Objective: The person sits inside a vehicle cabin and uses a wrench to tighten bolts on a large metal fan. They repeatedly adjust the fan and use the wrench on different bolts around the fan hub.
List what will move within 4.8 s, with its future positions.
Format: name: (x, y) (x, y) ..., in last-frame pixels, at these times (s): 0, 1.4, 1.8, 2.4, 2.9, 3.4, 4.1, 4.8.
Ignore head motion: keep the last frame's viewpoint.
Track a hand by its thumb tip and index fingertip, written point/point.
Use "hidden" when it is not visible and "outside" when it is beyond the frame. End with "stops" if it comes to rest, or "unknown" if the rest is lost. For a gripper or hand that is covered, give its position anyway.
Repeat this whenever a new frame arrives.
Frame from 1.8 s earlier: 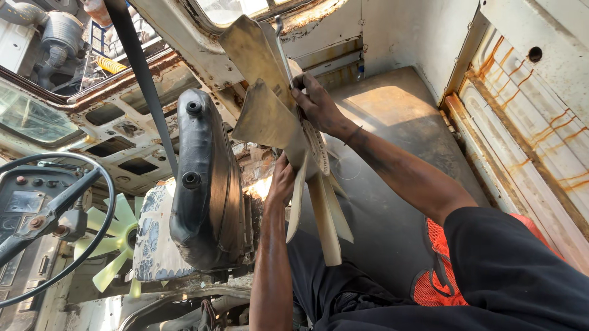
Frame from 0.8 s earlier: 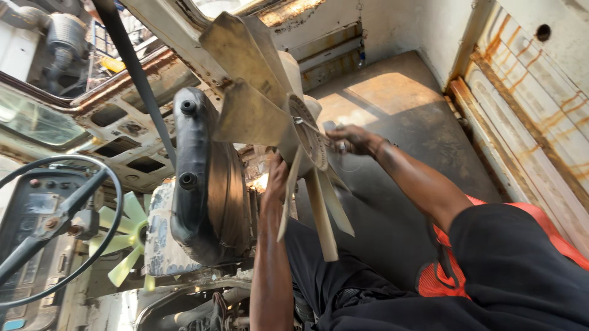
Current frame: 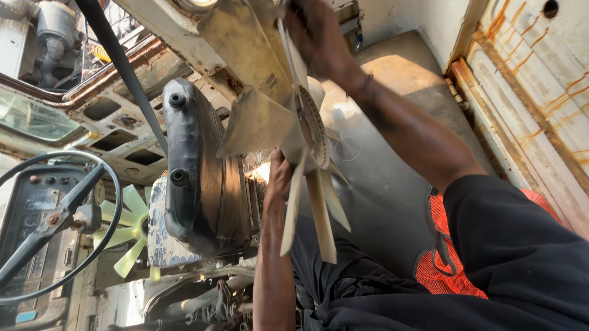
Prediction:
silver ring wrench: (289, 60) (296, 58) (324, 143) (326, 113) (331, 119) (351, 125) (327, 55) (288, 58)
left hand: (294, 148)/(303, 148) (288, 143)/(288, 139) (290, 136)/(298, 136) (284, 137)/(296, 141) (285, 138)/(295, 144) (286, 138)/(297, 138) stops
right hand: (282, 16)/(284, 11) (292, 15)/(293, 18) (345, 178)/(341, 172) (332, 113)/(330, 110) (337, 126)/(340, 121) (351, 141)/(349, 141) (316, 74)/(317, 68) (283, 53)/(289, 65)

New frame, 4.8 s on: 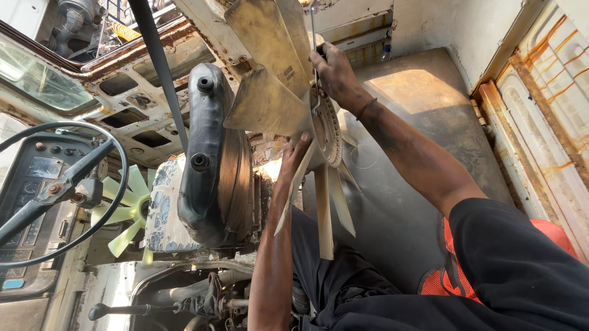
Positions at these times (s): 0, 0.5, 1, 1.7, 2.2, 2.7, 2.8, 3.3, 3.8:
silver ring wrench: (315, 57) (318, 91) (351, 138) (342, 136) (343, 141) (334, 152) (334, 153) (335, 147) (332, 151)
right hand: (310, 52)/(315, 64) (320, 107)/(321, 95) (374, 135)/(355, 137) (358, 139)/(353, 147) (364, 156)/(358, 153) (351, 170)/(348, 177) (348, 169)/(348, 177) (347, 166)/(352, 175) (346, 171)/(340, 181)

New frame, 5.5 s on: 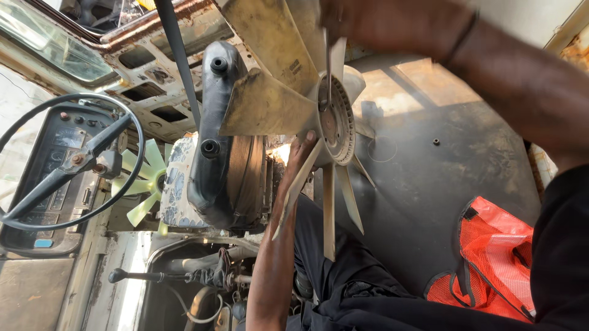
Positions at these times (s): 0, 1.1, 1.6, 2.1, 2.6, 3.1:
silver ring wrench: (329, 60) (338, 149) (347, 147) (349, 96) (335, 58) (354, 142)
right hand: (341, 36)/(326, 26) (343, 182)/(343, 171) (350, 152)/(342, 136) (367, 97)/(345, 93) (345, 48)/(342, 45) (369, 184)/(362, 162)

